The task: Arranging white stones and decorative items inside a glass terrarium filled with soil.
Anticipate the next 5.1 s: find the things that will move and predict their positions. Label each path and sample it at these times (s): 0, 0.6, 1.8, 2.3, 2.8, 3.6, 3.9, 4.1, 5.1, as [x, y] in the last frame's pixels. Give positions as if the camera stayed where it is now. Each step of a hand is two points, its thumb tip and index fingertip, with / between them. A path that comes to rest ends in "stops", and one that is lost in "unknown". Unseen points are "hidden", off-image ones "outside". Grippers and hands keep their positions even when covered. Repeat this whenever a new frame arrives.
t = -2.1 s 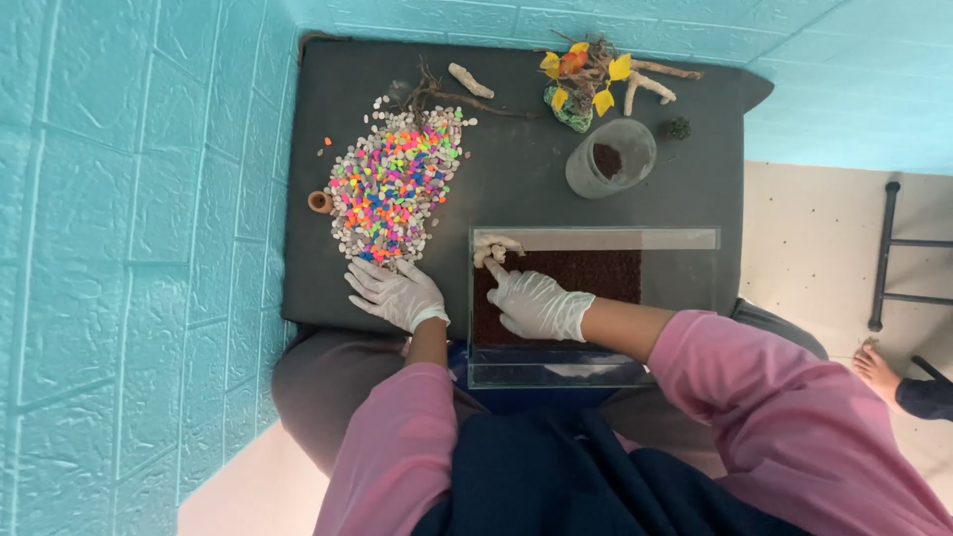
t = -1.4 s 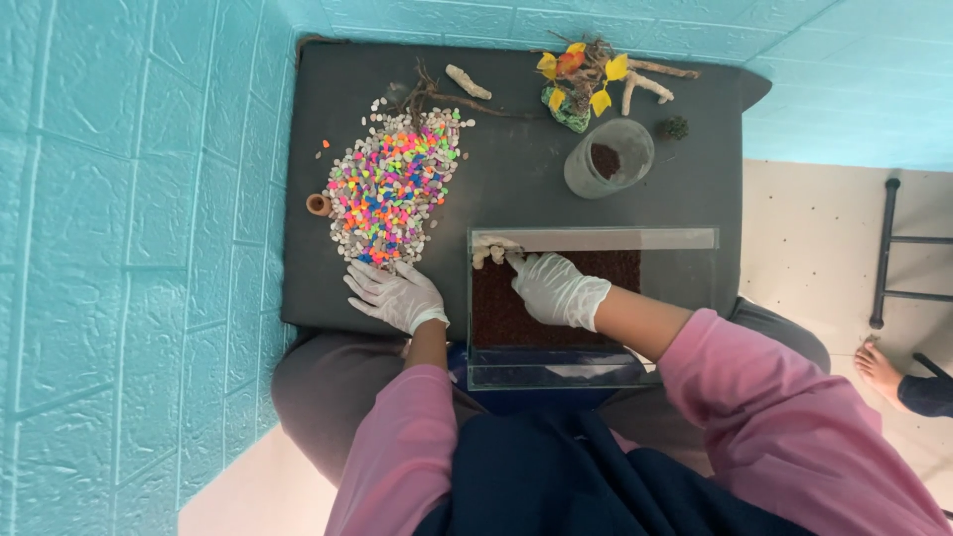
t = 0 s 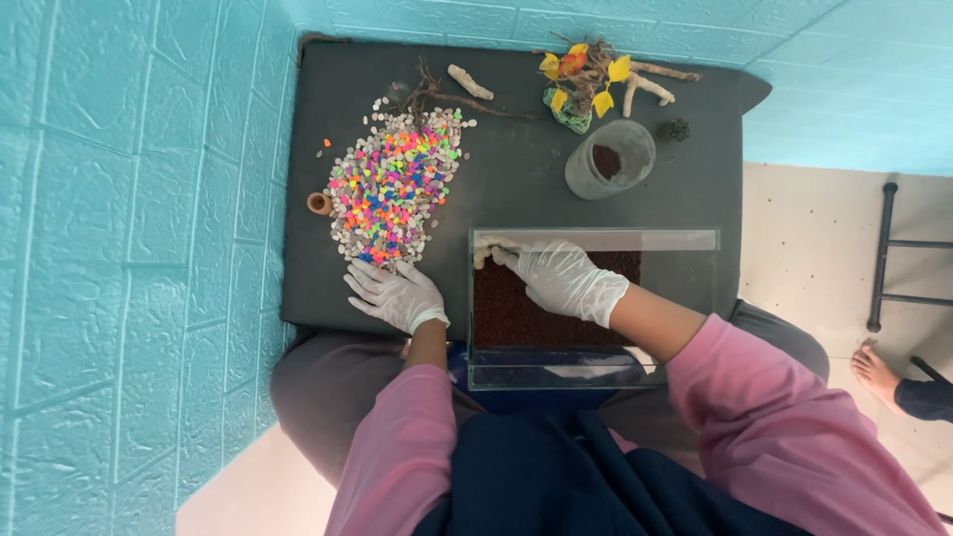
left hand: [401, 260]/[353, 260] [401, 260]/[354, 260] [399, 259]/[351, 259] [399, 259]/[351, 257] [399, 258]/[352, 257] [401, 260]/[356, 259] [385, 263]/[338, 263] [371, 288]/[335, 274] [609, 302]/[624, 257]
right hand: [521, 283]/[495, 242] [531, 295]/[494, 250] [524, 295]/[497, 249] [554, 299]/[553, 301] [538, 299]/[539, 302] [625, 276]/[627, 278] [636, 301]/[635, 291] [705, 296]/[696, 300] [730, 212]/[704, 205]

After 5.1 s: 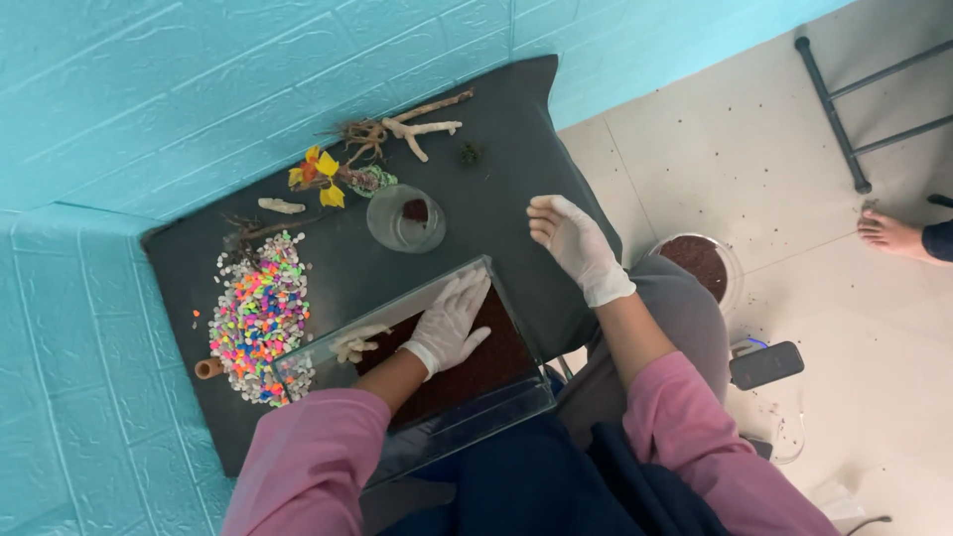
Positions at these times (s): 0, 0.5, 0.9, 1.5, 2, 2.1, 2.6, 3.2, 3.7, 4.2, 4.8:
left hand: [489, 329]/[488, 280] [496, 364]/[513, 314] [494, 377]/[520, 343] [487, 353]/[497, 307] [476, 334]/[479, 288] [482, 331]/[484, 284] [493, 330]/[493, 284] [508, 329]/[523, 355] [430, 381]/[422, 399] [458, 336]/[464, 353] [484, 261]/[501, 268]
right hand: [557, 198]/[536, 201] [551, 199]/[530, 203] [544, 203]/[524, 205] [536, 209]/[516, 211] [536, 209]/[516, 212] [535, 211]/[516, 214] [537, 208]/[519, 210] [535, 203]/[521, 206] stops

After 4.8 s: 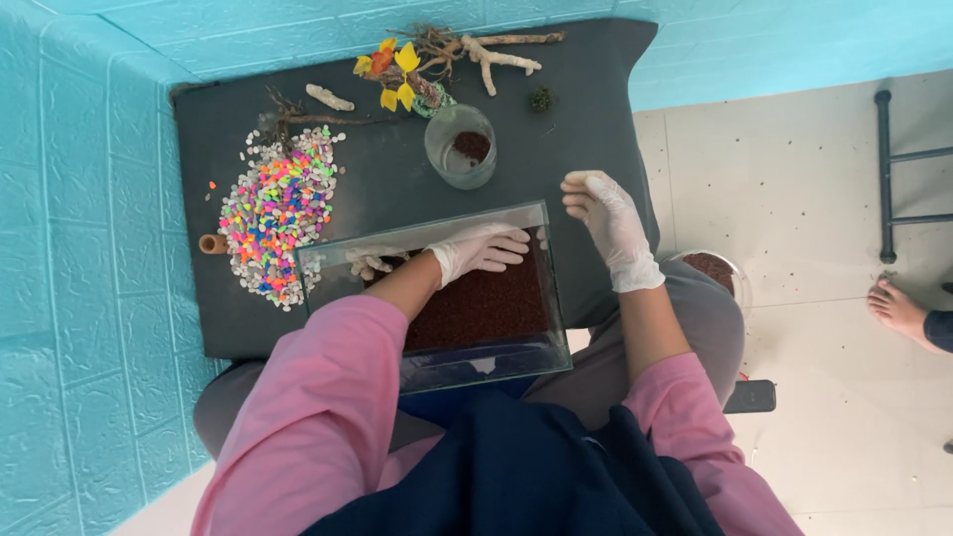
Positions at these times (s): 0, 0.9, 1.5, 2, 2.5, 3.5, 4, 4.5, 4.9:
left hand: [517, 226]/[528, 238] [512, 274]/[529, 289] [462, 227]/[477, 235] [440, 271]/[459, 275] [265, 275]/[252, 249] [314, 287]/[271, 287] stops
right hand: [592, 176]/[573, 177] [591, 173]/[572, 172] [594, 172]/[575, 171] [595, 168]/[576, 167] [642, 183]/[619, 195] [421, 289]/[442, 293] [408, 320]/[423, 322] [402, 331]/[402, 339] [410, 336]/[414, 345]

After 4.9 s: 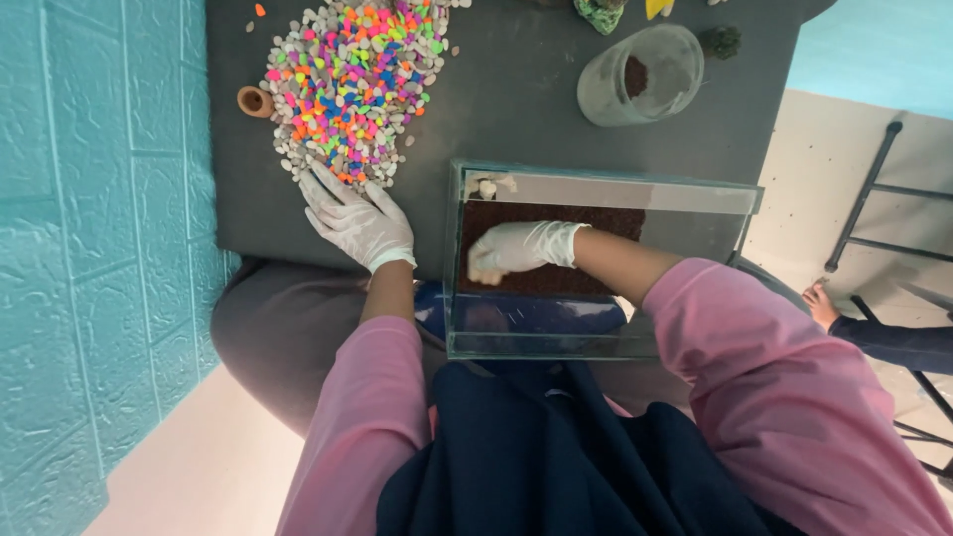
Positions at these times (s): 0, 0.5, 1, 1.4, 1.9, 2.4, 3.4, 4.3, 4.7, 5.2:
right hand: [477, 265]/[471, 275] [523, 283]/[517, 299] [498, 284]/[503, 291] [481, 278]/[482, 290] [574, 291]/[579, 293] [626, 246]/[634, 236] [616, 282]/[624, 271] [613, 294]/[628, 298] [616, 262]/[627, 253] [614, 202]/[623, 190]

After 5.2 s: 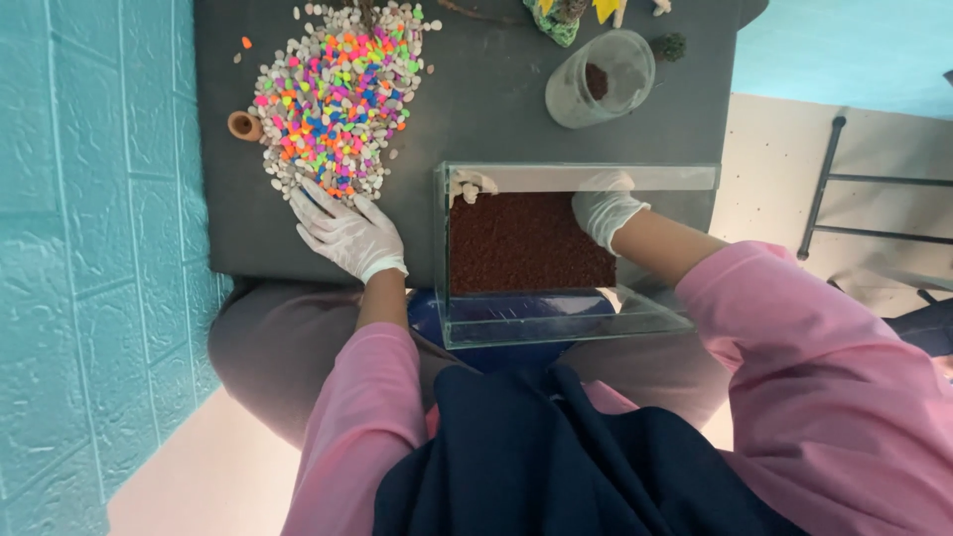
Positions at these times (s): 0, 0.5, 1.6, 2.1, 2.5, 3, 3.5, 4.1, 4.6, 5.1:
left hand: [358, 192]/[303, 179] [357, 193]/[301, 181] [356, 193]/[299, 180] [375, 189]/[311, 165] [512, 259]/[515, 209] [608, 294]/[562, 282] [599, 315]/[551, 299] [616, 341]/[591, 304] [327, 172]/[331, 142] [327, 103]/[265, 57]
right hand: [587, 203]/[594, 192] [537, 224]/[543, 229] [580, 267]/[583, 260] [582, 295]/[598, 234] [607, 296]/[612, 266] [614, 295]/[617, 285] [609, 313]/[604, 282] [617, 336]/[618, 300] [629, 325]/[634, 301] [627, 319]/[631, 301]

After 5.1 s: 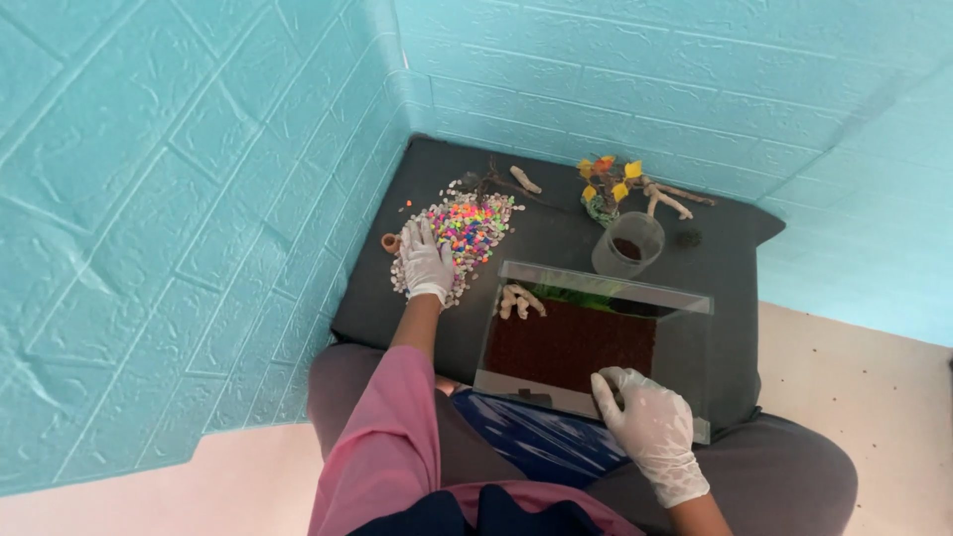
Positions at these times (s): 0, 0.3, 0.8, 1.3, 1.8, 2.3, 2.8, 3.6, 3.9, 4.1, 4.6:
left hand: [446, 247]/[422, 219] [450, 238]/[433, 211] [452, 232]/[446, 216] [486, 235]/[484, 217] [447, 226]/[433, 211] [475, 233]/[473, 217] [463, 240]/[433, 215] [491, 236]/[487, 209] [441, 267]/[400, 253] [455, 258]/[427, 238] [439, 259]/[401, 242]

